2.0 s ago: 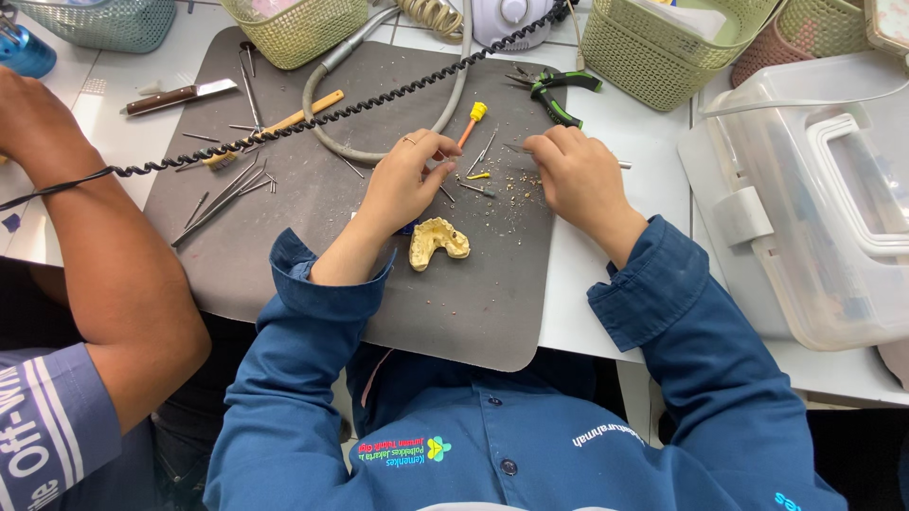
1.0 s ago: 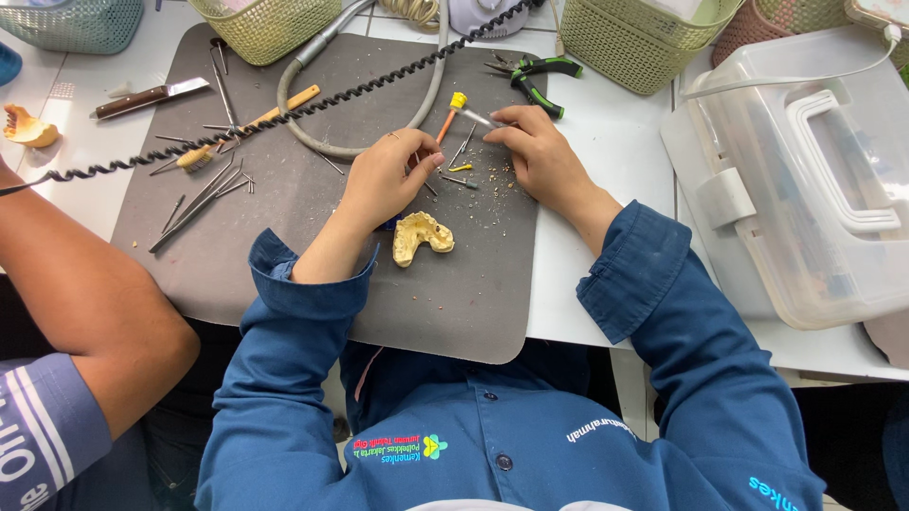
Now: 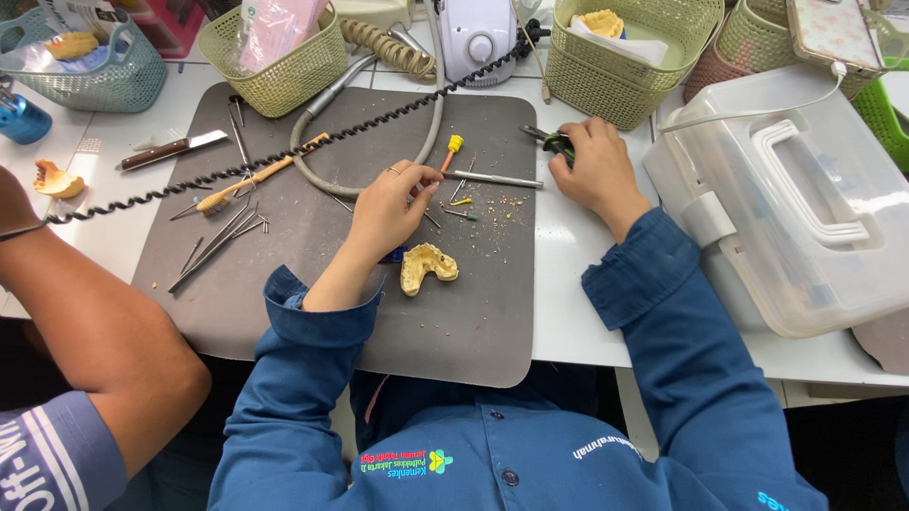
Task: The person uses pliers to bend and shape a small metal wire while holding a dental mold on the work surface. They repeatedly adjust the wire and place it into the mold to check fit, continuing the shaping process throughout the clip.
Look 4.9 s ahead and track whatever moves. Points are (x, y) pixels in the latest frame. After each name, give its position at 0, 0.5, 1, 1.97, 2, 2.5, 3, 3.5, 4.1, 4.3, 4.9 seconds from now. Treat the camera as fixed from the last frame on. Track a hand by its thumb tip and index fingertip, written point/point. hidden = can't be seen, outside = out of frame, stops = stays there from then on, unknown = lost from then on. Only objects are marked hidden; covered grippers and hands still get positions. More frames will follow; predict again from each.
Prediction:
green and black pliers: (557, 143) (551, 205) (560, 203) (559, 200) (558, 200) (527, 208) (528, 208) (534, 203) (541, 200) (551, 204) (550, 215)
left hand: (434, 189)/(436, 179) (432, 190)/(434, 180) (433, 190)/(434, 181) (451, 188)/(455, 175) (456, 189)/(462, 176) (511, 194)/(514, 177) (512, 195)/(513, 177) (419, 128)/(436, 126) (334, 123)/(365, 135) stops
right hand: (548, 154)/(559, 122) (545, 223)/(557, 190) (549, 219)/(566, 193) (548, 217)/(567, 193) (549, 218)/(568, 194) (521, 224)/(537, 197) (521, 222)/(540, 202) (526, 219)/(544, 194) (530, 215)/(549, 196) (541, 218)/(560, 197) (539, 231)/(555, 203)

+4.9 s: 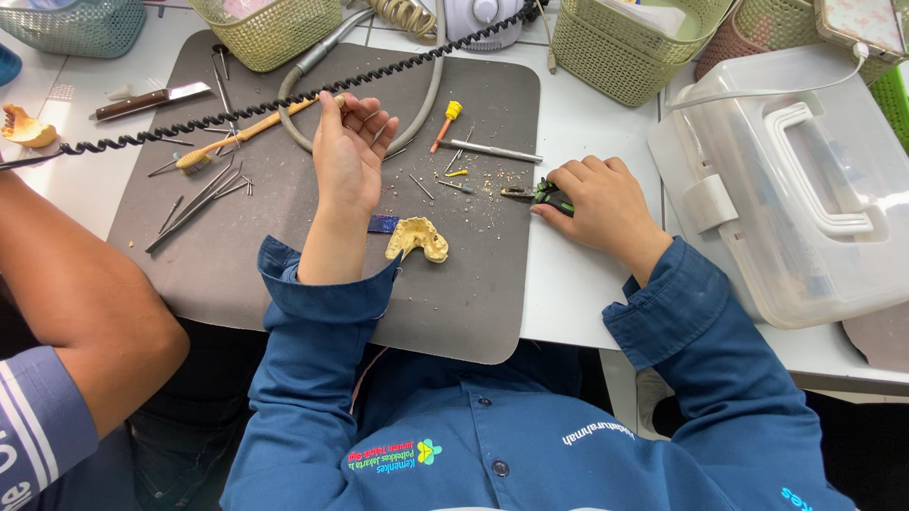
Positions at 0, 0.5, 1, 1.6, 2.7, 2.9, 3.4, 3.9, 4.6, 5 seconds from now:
green and black pliers: (547, 196) (543, 199) (542, 198) (539, 199) (536, 184) (523, 187) (517, 187) (516, 187) (529, 181) (528, 185)
right hand: (535, 213)/(553, 184) (533, 216)/(551, 186) (533, 215)/(550, 185) (528, 216)/(552, 193) (529, 201)/(549, 174) (515, 204)/(532, 173) (509, 205)/(531, 181) (505, 206)/(532, 184) (518, 196)/(538, 167) (520, 198)/(537, 169)

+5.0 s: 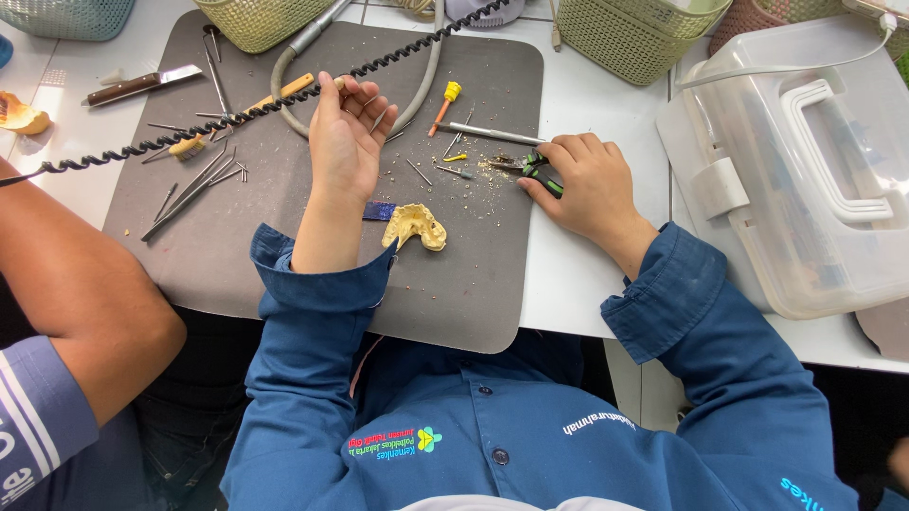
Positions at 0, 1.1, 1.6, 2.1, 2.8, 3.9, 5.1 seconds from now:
green and black pliers: (531, 168) (506, 192) (514, 193) (530, 164) (531, 154) (542, 171) (549, 160)
small white denture tooth piece: (338, 82) (336, 80) (338, 83) (339, 83) (340, 82) (385, 78) (370, 88)
left hand: (320, 70)/(352, 87) (320, 68)/(350, 85) (321, 69)/(352, 87) (321, 70)/(353, 87) (322, 69)/(353, 88) (364, 69)/(396, 98) (353, 80)/(384, 102)
right hand: (524, 182)/(541, 151) (496, 209)/(517, 181) (501, 211)/(527, 182) (528, 181)/(541, 135) (539, 168)/(535, 136) (538, 191)/(551, 158) (545, 183)/(563, 149)

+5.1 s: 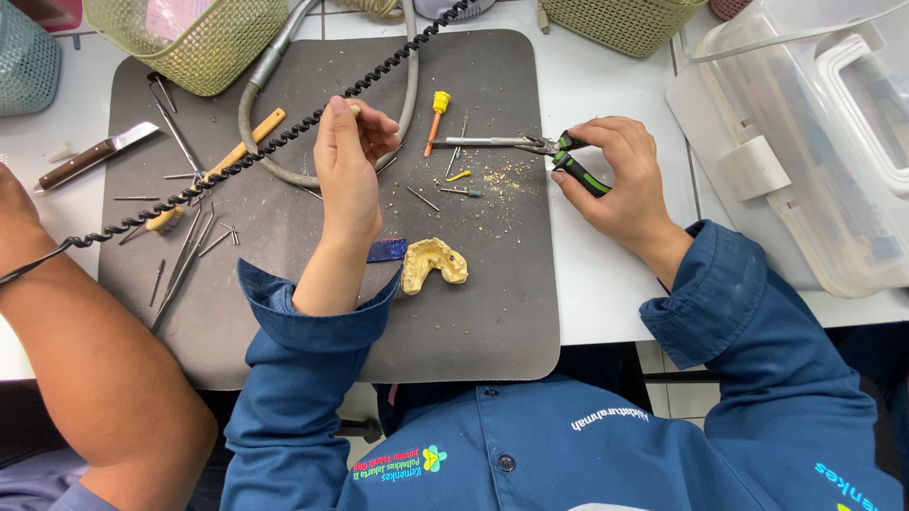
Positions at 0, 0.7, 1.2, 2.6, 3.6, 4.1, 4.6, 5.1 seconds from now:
green and black pliers: (565, 155) (563, 174) stops
small white denture tooth piece: (354, 109) (363, 148) (343, 167) (349, 216) (367, 202) (378, 193) (364, 194) (329, 148)
left hand: (335, 105)/(372, 121) (347, 142)/(377, 154) (336, 165)/(359, 169) (346, 209)/(347, 197) (374, 200)/(367, 189) (387, 190)/(380, 179) (368, 196)/(367, 178) (325, 150)/(340, 145)
right hand: (559, 176)/(575, 137) (562, 229)/(560, 195) (597, 409)/(602, 346) (668, 214)/(717, 179) (654, 205)/(674, 187) (616, 292)/(620, 284) (618, 410)/(620, 409) (528, 189)/(510, 169)

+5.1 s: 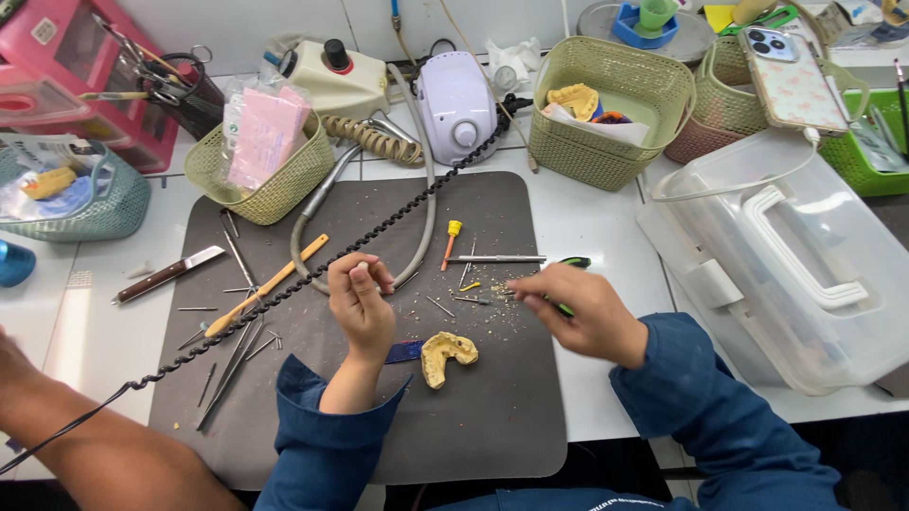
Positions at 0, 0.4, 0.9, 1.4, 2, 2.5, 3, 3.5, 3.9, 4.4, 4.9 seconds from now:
green and black pliers: (561, 284) (537, 278) (548, 286) (543, 279) (505, 283) (485, 287) (477, 288) (490, 272) (498, 267) stops
small white denture tooth piece: (362, 267) (364, 262) (370, 258) (384, 253) hidden hidden hidden hidden hidden hidden hidden
left hand: (360, 269)/(371, 263) (353, 263)/(373, 265) (357, 257)/(377, 265) (376, 256)/(388, 261) (387, 254)/(395, 259) (409, 251)/(412, 256) (409, 251)/(412, 257) (422, 252)/(423, 259) (411, 242)/(427, 260) stops
right hand: (527, 301)/(512, 286) (527, 288)/(524, 257) (558, 323)/(548, 258) (554, 301)/(541, 259) (502, 299)/(514, 259) (479, 302)/(488, 262) (473, 305)/(482, 269) (488, 287)/(502, 250) (491, 284)/(510, 245) stops

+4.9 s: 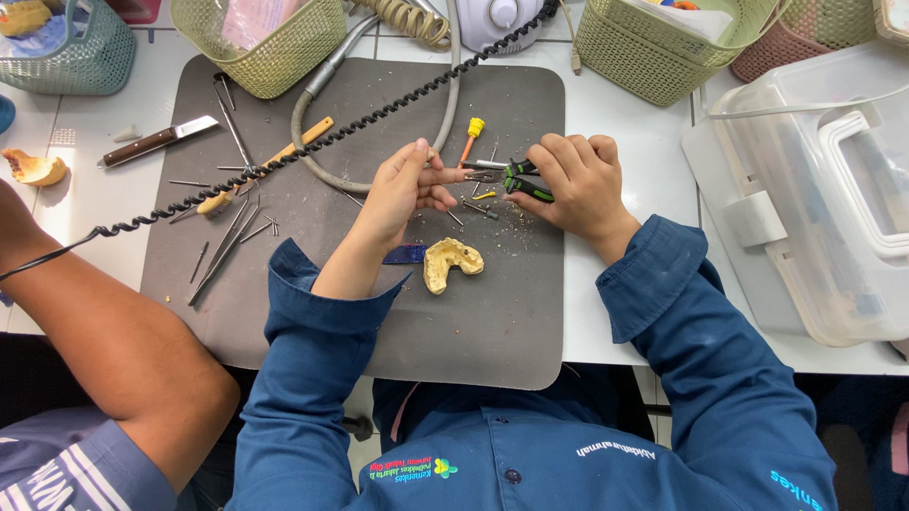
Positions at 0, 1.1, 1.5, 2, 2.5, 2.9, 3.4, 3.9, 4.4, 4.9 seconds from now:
left hand: (420, 140)/(436, 166) (422, 143)/(437, 167) (424, 143)/(437, 169) (444, 159)/(447, 166) (459, 167)/(453, 173) (460, 171)/(454, 176) (454, 165)/(454, 171) (456, 168)/(452, 172) (464, 177)/(455, 173) (470, 183)/(454, 171)
right hand: (508, 197)/(533, 155) (507, 198)/(532, 156) (507, 199)/(532, 159) (504, 202)/(526, 162) (502, 203)/(528, 167) (501, 204)/(527, 173) (504, 202)/(525, 155) stops

